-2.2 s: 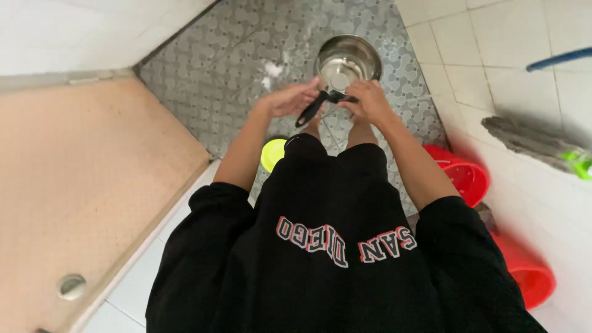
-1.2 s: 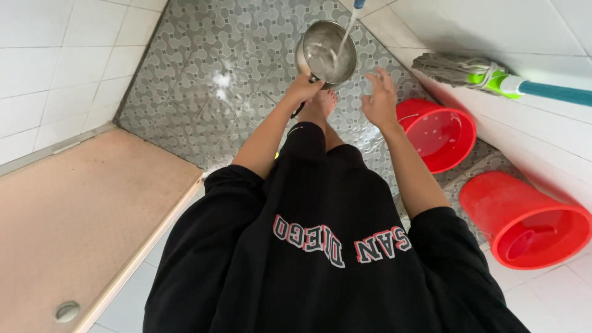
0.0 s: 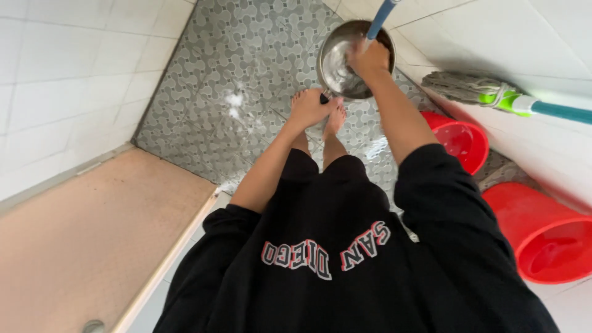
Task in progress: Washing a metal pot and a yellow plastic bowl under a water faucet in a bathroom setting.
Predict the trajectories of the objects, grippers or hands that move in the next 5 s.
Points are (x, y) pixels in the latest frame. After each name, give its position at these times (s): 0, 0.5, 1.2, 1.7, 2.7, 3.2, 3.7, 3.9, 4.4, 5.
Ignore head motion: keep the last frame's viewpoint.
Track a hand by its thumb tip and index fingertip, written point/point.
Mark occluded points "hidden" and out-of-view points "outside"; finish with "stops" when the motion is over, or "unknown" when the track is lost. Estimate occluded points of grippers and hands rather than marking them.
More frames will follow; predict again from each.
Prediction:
steel saucepan with black handle: (354, 59) (356, 59) (379, 68) (391, 59) (381, 67) (374, 67) (393, 78) (400, 66) (375, 64) (367, 14)
left hand: (340, 104)/(324, 104) (364, 67)/(350, 48) (369, 32)/(366, 53) (379, 41)/(375, 37) (351, 51)/(367, 40) (341, 69)/(341, 40) (335, 85)/(330, 78) (350, 76)/(339, 69) (336, 104)/(329, 99) (283, 158)/(282, 158)
right hand: (347, 49)/(357, 47) (387, 56)/(367, 61) (369, 74)/(383, 89) (393, 104)/(385, 113) (376, 102)/(378, 117) (376, 121)/(377, 129) (390, 122)/(396, 129) (403, 119)/(405, 124) (373, 90)/(375, 94) (362, 32)/(373, 13)

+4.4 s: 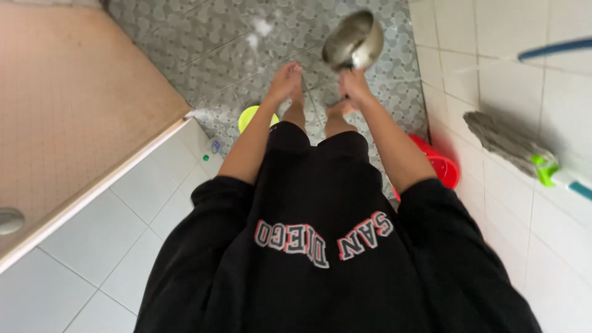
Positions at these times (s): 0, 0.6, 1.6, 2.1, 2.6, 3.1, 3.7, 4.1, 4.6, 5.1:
steel saucepan with black handle: (352, 43) outside (313, 55) (306, 50) (312, 54) (310, 50) (303, 33) outside (307, 10) (341, 82)
left hand: (299, 70)/(296, 62) (226, 108)/(228, 107) (291, 46)/(286, 32) (281, 40)/(284, 33) (262, 39)/(256, 32) (277, 29)/(285, 13) (273, 32)/outside (261, 7)/outside (294, 26)/outside (356, 88)/(358, 77)
right hand: (341, 70)/(341, 76) outside (302, 107)/(310, 120) (291, 112)/(293, 119) (306, 113)/(316, 114) (296, 105)/(300, 117) (292, 14)/(297, 11) (292, 42)/(309, 33) (314, 58)/(325, 54) (326, 125)/(338, 128)

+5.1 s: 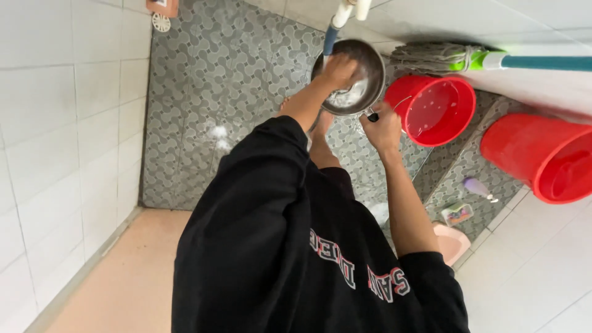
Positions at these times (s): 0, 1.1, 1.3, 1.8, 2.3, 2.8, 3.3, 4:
steel saucepan with black handle: (348, 77) (332, 70) (329, 70) (330, 69) (320, 65) (319, 61) (305, 58) (338, 65)
left hand: (357, 76)/(351, 67) (326, 55)/(324, 46) (308, 67)/(316, 47) (300, 52)/(294, 45) (287, 53)/(282, 41) (285, 55)/(278, 46) (277, 50)/(269, 48) (332, 32)/(330, 33)
right hand: (362, 116)/(372, 111) (338, 108)/(345, 107) (338, 106)/(346, 106) (342, 102)/(348, 99) (306, 59)/(313, 55) (312, 58)/(320, 53) (334, 96)/(351, 78) (354, 108)/(348, 120)

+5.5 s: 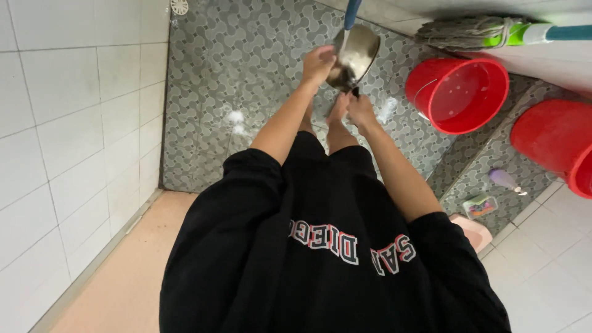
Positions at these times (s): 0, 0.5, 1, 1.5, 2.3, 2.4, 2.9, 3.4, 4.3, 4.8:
steel saucepan with black handle: (352, 57) (341, 65) (338, 54) (350, 61) (366, 61) (372, 55) (351, 57) (352, 53) (359, 69) (341, 62)
left hand: (329, 51)/(326, 45) (319, 64)/(316, 56) (306, 58)/(303, 43) (350, 49)/(345, 48) (337, 58)/(333, 56) (314, 65)/(312, 67) (306, 71)/(306, 72) (322, 68)/(314, 52) (283, 142)/(283, 142) (290, 133)/(290, 133)
right hand: (349, 96)/(345, 103) (350, 118)/(361, 109) (345, 114)/(347, 124) (354, 120)/(359, 131) (371, 105)/(373, 112) (373, 104)/(375, 110) (366, 104)/(376, 112) (374, 106)/(383, 114) (382, 109)/(388, 106) (353, 99)/(356, 107)

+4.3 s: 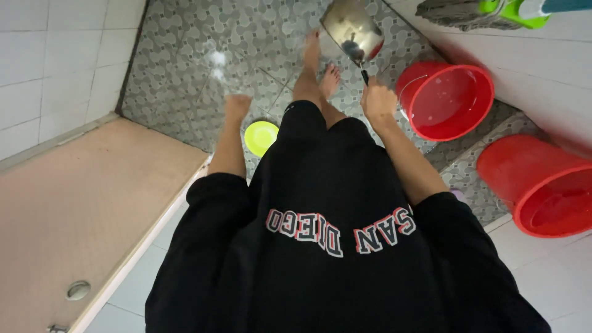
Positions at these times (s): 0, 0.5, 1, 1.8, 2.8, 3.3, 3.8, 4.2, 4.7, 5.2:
steel saucepan with black handle: (352, 31) (334, 13) outside outside outside outside outside outside outside outside
left hand: (253, 92)/(253, 93) (263, 85)/(263, 86) outside outside outside outside outside outside outside (342, 8)/outside
right hand: (364, 84)/(371, 83) (336, 62)/(337, 72) (363, 46)/(367, 56) outside outside (351, 20)/(355, 29) (355, 19)/(357, 25) (360, 7)/(354, 6) outside/(358, 20) (362, 4)/(361, 25)

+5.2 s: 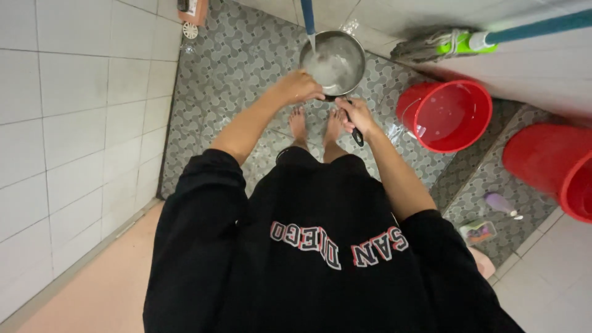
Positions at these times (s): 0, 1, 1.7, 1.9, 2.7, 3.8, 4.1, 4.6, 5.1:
steel saucepan with black handle: (332, 64) (340, 77) (367, 104) (353, 88) (363, 64) (335, 62) (329, 53) (335, 65) (331, 70)
left hand: (323, 101)/(315, 94) (296, 93)/(293, 82) (281, 134)/(278, 132) (283, 136)/(279, 134) (344, 74)/(328, 59) (317, 74)/(298, 63) (313, 69)/(296, 61) (334, 56)/(313, 47) (312, 58)/(309, 60)
right hand: (339, 98)/(342, 113) (352, 103)/(353, 93) (381, 134)/(384, 132) (355, 121)/(357, 124) (367, 112)/(369, 123) (322, 90)/(324, 90) (334, 93)/(342, 85) (359, 90)/(364, 99) (340, 95)/(343, 103)

